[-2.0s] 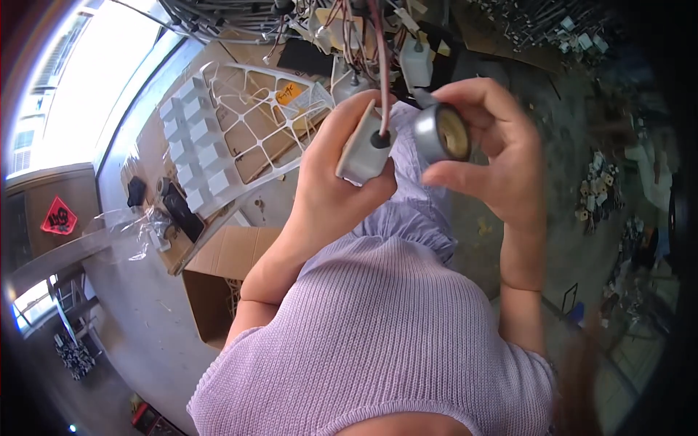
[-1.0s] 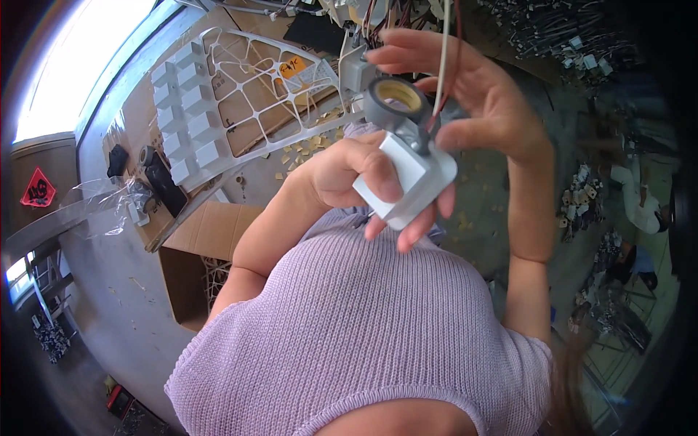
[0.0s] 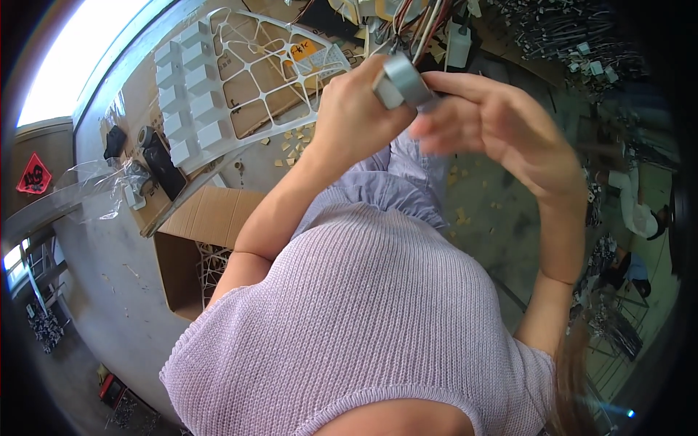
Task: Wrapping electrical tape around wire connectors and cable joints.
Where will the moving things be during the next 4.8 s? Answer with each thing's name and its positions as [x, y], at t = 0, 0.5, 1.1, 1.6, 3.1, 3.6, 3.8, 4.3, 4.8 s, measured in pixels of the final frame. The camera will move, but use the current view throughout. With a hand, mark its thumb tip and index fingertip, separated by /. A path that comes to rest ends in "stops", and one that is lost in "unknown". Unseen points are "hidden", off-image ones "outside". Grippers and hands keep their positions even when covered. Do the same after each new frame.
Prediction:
roll of gray electrical tape: [408, 81] [458, 105] [431, 88] [468, 98] [448, 108] [443, 116] [525, 157] [640, 263] [565, 217]
white square connector box with wires: [387, 92] [418, 172] [417, 161] [402, 150] [391, 141] [407, 180] [382, 191] hidden hidden
left hand: [414, 110]/[411, 84] [388, 153]/[456, 200] [423, 83]/[474, 159] [406, 93]/[439, 179] [407, 104]/[413, 119] [432, 150]/[442, 161] [422, 164]/[431, 169] [434, 174]/[449, 143] outside
right hand: [491, 116]/[431, 95] [462, 153]/[437, 115] [473, 179]/[409, 48] [459, 129]/[437, 100] [467, 145]/[438, 89] [422, 146]/[416, 110] [443, 175]/[445, 156] [662, 280]/[643, 278] [617, 233]/[573, 227]

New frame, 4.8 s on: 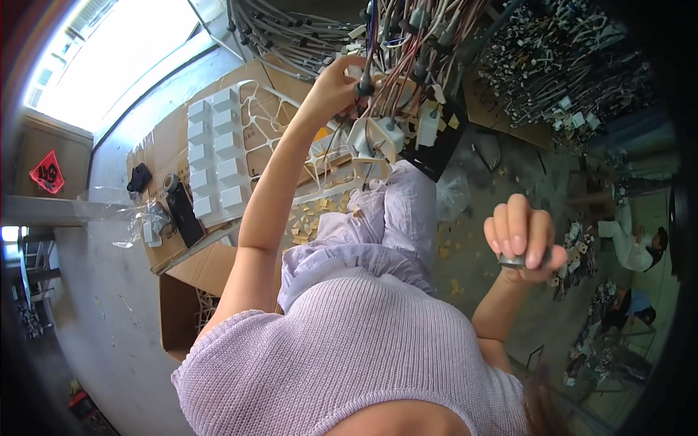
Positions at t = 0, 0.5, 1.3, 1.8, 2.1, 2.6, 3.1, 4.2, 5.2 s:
roll of gray electrical tape: [521, 261] [415, 112] [446, 172] [421, 193] [435, 213] [367, 176] [399, 192] [414, 205] [432, 181]
white square connector box with wires: hidden [335, 94] [353, 145] [378, 203] [389, 209] [399, 220] [395, 247] [396, 260] [390, 188]
left hand: [375, 82]/[367, 72] [314, 99]/[319, 102] [374, 159]/[380, 115] [388, 222]/[396, 168] [392, 229]/[406, 177] [391, 240]/[425, 215] [363, 249]/[424, 287] [367, 242]/[437, 263] [410, 197]/[408, 179]
right hand: [571, 262]/[531, 267] [434, 69]/[402, 88] [454, 146]/[431, 149] [412, 224]/[412, 174] [436, 243]/[412, 195] [432, 203]/[407, 154] [425, 220]/[411, 209] [443, 252]/[396, 195] [440, 200]/[418, 171]

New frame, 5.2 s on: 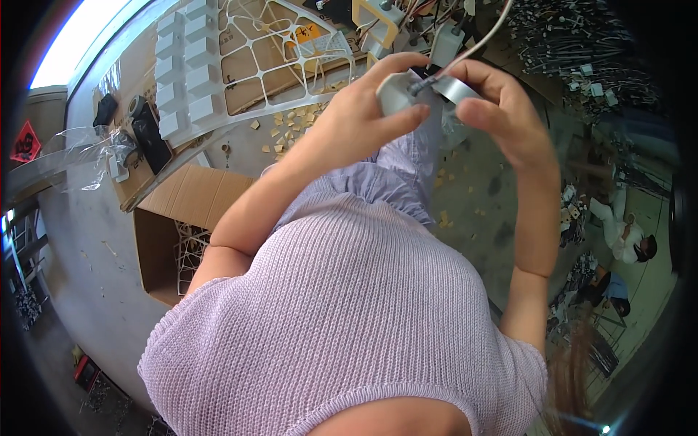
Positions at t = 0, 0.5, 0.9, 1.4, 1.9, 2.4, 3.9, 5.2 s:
roll of gray electrical tape: [458, 93] [451, 89] [436, 86] [483, 181] [505, 180] [524, 179] [433, 143] [426, 78]
white square connector box with wires: [399, 96] [390, 125] [416, 161] [399, 155] [541, 159] hidden hidden hidden
white square connector box with wires: hidden hidden hidden hidden hidden outside [406, 100] [402, 147]
left hand: [425, 109]/[422, 89] [415, 92]/[425, 101] [430, 105]/[447, 125] [429, 182]/[429, 178] [407, 80]/[415, 41] outside [411, 125]/[416, 77] [394, 162]/[432, 172]
right hand: [470, 116]/[438, 80] [438, 124]/[422, 77] [412, 86]/[408, 50] [447, 183]/[462, 176] [614, 242]/[597, 248] [564, 180]/[535, 181] [451, 190]/[451, 74] [443, 107]/[427, 112]

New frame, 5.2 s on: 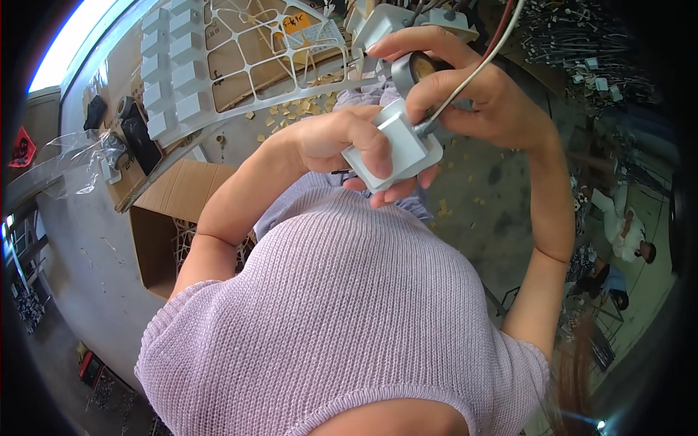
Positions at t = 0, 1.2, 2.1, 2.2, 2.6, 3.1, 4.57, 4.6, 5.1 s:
roll of gray electrical tape: [420, 74] [441, 91] [451, 87] [383, 52] [412, 101] [395, 75] [490, 170] [483, 164] [402, 111]
white square connector box with wires: [393, 149] [374, 111] [376, 113] [369, 87] [378, 160] [379, 137] [272, 116] [286, 111] [296, 50]
left hand: [383, 168]/[425, 175] [367, 122]/[409, 132] [390, 87]/[413, 110] [404, 100]/[392, 72] [405, 123]/[431, 142] [403, 112]/[412, 106] [280, 123]/[305, 116] [289, 102]/[312, 78] outside
right hand: [439, 105]/[420, 112] [461, 111]/[426, 82] [446, 85]/[420, 71] [479, 44]/[412, 69] [425, 150]/[387, 66] [400, 82]/[406, 54] [485, 198]/[486, 203] [481, 149]/[483, 157] [371, 110]/[376, 109]

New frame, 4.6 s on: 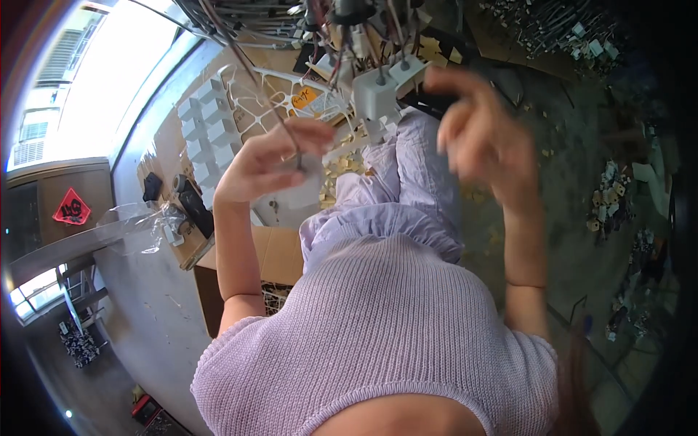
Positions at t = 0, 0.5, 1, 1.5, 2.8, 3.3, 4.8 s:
roll of gray electrical tape: [455, 186] [396, 158] [307, 177] hidden [414, 41] hidden hidden
white square connector box with wires: [299, 183] [301, 129] [276, 162] hidden hidden hidden hidden
bundle of wire harnesses: [358, 27] [358, 27] [284, 0] [200, 32] [176, 38] [185, 42] [222, 24]
left hand: [300, 176]/[311, 154] [273, 58]/[282, 40] [291, 58]/[281, 38] [202, 99]/[212, 72] [167, 75]/[191, 71] [157, 76]/[162, 82] [201, 51]/[212, 43]
right hand: [453, 173]/[460, 179] [370, 165]/[374, 163] [295, 190]/[303, 184] [325, 110]/[334, 110] [399, 21]/outside [435, 79]/[402, 52] [321, 118]/[309, 92]

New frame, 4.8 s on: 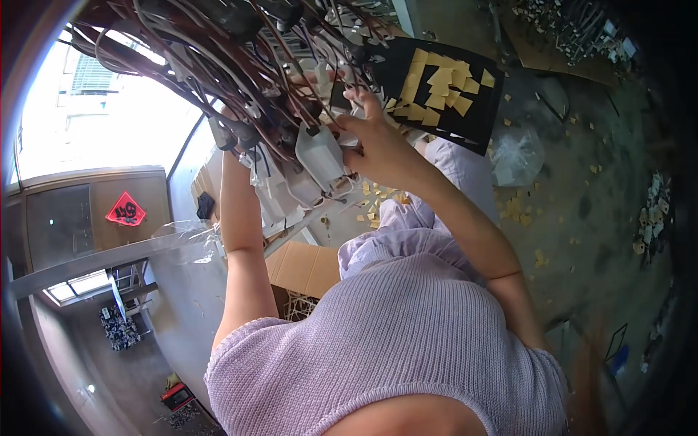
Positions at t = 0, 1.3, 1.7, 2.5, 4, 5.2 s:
roll of gray electrical tape: hidden hidden hidden [497, 160] [456, 195] [443, 141]
bundle of wire harnesses: [245, 71] [328, 76] stops
white square connector box with dark cable: hidden [495, 159] [477, 161] [437, 111] hidden hidden
white square connector box with wires: hidden hidden [424, 86] [292, 161] [417, 170] [423, 205]
left hand: [235, 92]/[245, 83] [427, 181]/[439, 172] [438, 109]/[397, 80] [315, 161]/[264, 126] [435, 188]/[424, 134] [410, 234]/[469, 222]
right hand: [352, 153]/[339, 128] [505, 148]/[506, 141] [490, 151]/[490, 143] [497, 129]/[484, 120] [459, 239]/[431, 162] [463, 175]/[433, 173]

